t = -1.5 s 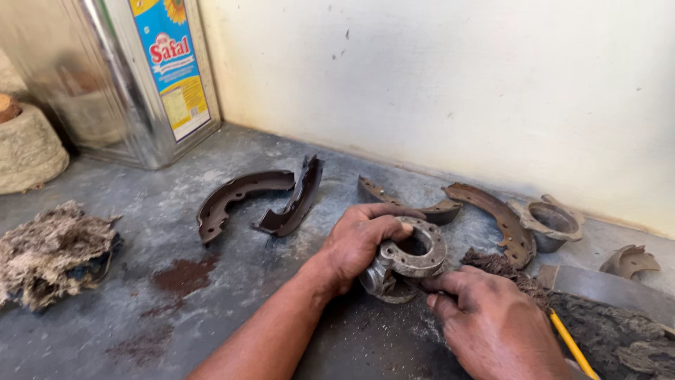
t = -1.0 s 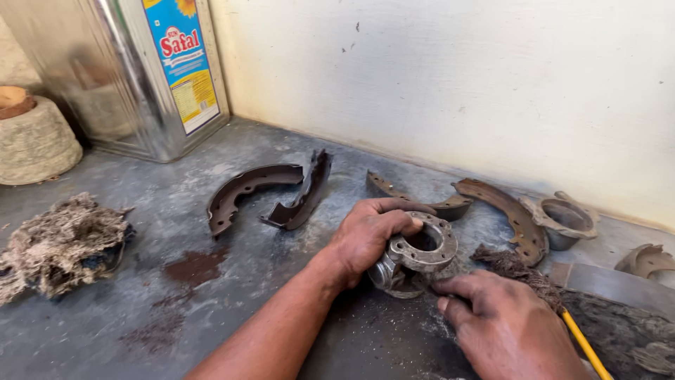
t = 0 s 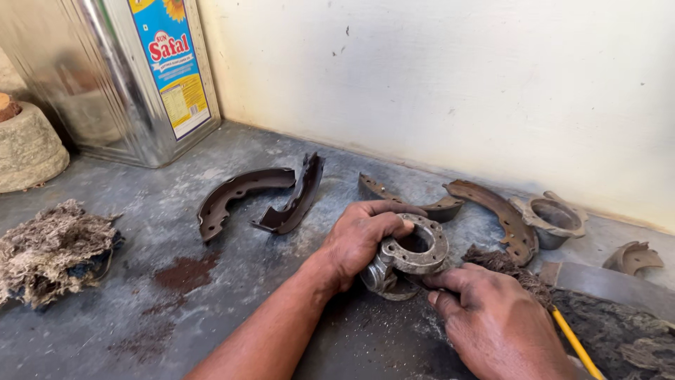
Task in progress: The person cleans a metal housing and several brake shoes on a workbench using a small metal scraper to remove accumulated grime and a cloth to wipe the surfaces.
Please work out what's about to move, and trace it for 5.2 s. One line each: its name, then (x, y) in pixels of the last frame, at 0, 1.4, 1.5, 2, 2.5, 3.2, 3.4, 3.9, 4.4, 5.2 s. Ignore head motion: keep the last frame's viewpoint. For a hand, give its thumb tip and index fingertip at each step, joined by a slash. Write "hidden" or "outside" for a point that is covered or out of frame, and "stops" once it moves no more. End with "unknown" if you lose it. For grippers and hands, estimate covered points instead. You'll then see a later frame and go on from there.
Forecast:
right hand: (435, 299)/(435, 291) (437, 304)/(438, 296) (451, 301)/(450, 292) (446, 298)/(442, 290) (434, 299)/(433, 289) (429, 292)/(433, 286) (429, 291)/(440, 280) (438, 294)/(437, 287) (462, 282)/(457, 265) (471, 285)/(468, 276)

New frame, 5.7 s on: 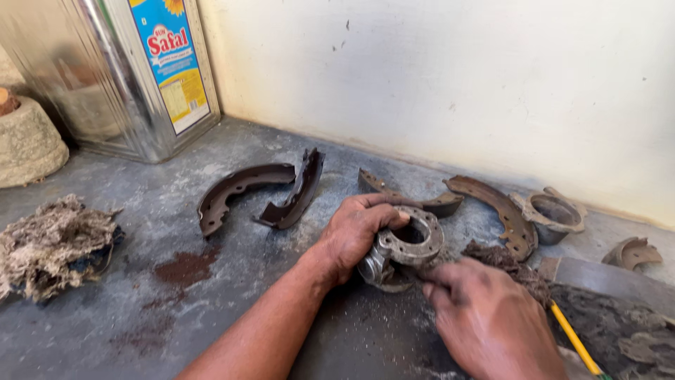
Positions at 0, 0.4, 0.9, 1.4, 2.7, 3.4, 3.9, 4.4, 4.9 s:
small flat metal scraper: (418, 277) (441, 275) (454, 294) (439, 300) (415, 285) (423, 287) (418, 291) (416, 292) (412, 288)
left hand: (401, 217)/(413, 210) (400, 215)/(415, 207) (392, 203)/(401, 198) (399, 208)/(393, 209) (408, 206)/(419, 208) (409, 201)/(417, 203) (405, 204)/(409, 204) (404, 206)/(406, 200) (405, 208)/(400, 204)
right hand: (431, 291)/(431, 286) (450, 288)/(453, 276) (466, 300)/(466, 290) (449, 311)/(450, 301) (443, 313)/(433, 296) (453, 319)/(440, 297) (447, 321)/(430, 298) (442, 322)/(434, 302) (433, 309)/(421, 287)

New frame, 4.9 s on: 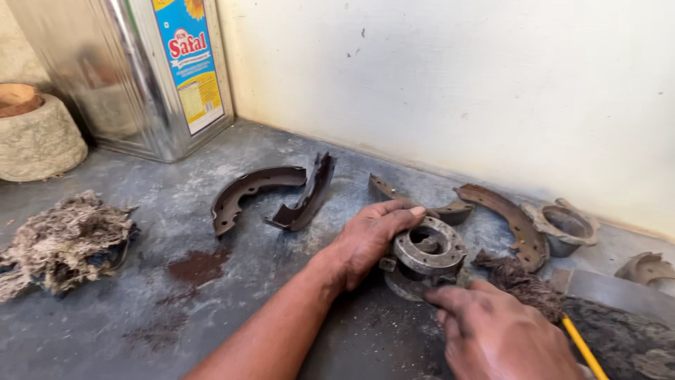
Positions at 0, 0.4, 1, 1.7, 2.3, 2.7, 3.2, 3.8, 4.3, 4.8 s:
small flat metal scraper: (423, 291) (432, 296) (438, 298) (446, 300) (448, 295) (452, 290) (444, 283) (439, 283) stops
left hand: (419, 212)/(413, 207) (424, 207)/(433, 211) (423, 206)/(430, 214) (429, 221)/(433, 221) (427, 218)/(434, 215) (424, 212)/(431, 223) (419, 208)/(433, 220) (410, 209)/(423, 224) (413, 211)/(427, 218) (418, 214)/(432, 214)
right hand: (445, 313)/(432, 290) (460, 326)/(448, 302) (456, 312)/(451, 291) (454, 324)/(457, 309) (461, 319)/(458, 295) (466, 307)/(461, 287) (455, 297)/(451, 283) (455, 299)/(448, 287) (448, 295)/(442, 281) (447, 300)/(448, 293)

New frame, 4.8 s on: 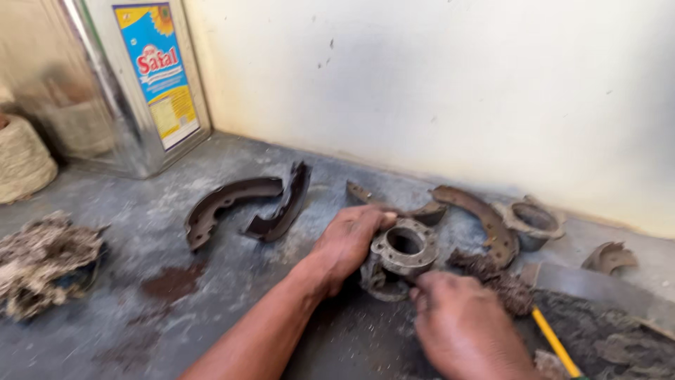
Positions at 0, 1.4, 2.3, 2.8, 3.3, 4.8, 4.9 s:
small flat metal scraper: (410, 282) (438, 281) (421, 280) (417, 276) (416, 279) (439, 288) (439, 289)
right hand: (421, 296)/(423, 290) (450, 294)/(453, 284) (436, 297)/(434, 285) (429, 290)/(429, 281) (433, 290)/(431, 283) (440, 304)/(449, 293) (438, 304)/(450, 287)

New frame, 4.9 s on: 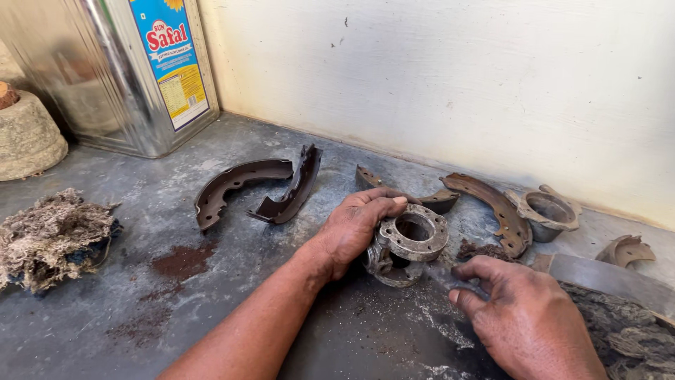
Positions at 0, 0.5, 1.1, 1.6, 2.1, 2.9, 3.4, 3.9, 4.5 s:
small flat metal scraper: (452, 283) (455, 285) (437, 281) (440, 284) (439, 284) (433, 291) (440, 284) (447, 287) (437, 290)
right hand: (452, 298)/(463, 281) (457, 303)/(470, 287) (442, 300)/(450, 282) (447, 306)/(451, 286) (440, 307)/(445, 286) (433, 311)/(440, 291) (447, 308)/(449, 294) (453, 308)/(455, 294) (439, 311)/(443, 299)

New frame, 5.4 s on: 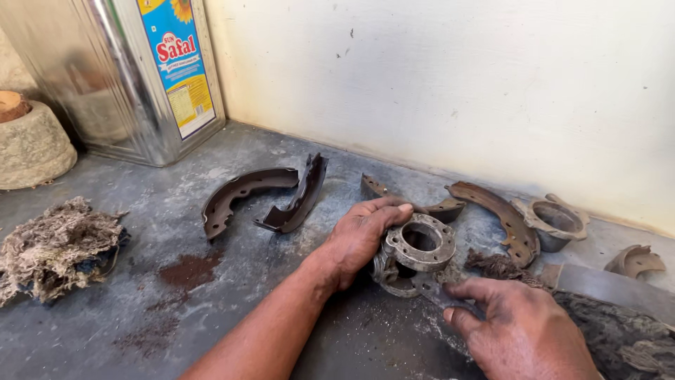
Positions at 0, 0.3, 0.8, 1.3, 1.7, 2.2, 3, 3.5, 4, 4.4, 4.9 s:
small flat metal scraper: (443, 294) (427, 299) (444, 298) (448, 291) (434, 294) (437, 292) (427, 296) (421, 296) (420, 295) stops
right hand: (444, 314)/(451, 296) (427, 322)/(433, 304) (450, 318)/(452, 305) (455, 311)/(459, 299) (427, 306)/(436, 288) (443, 310)/(447, 290) (435, 314)/(442, 302) stops

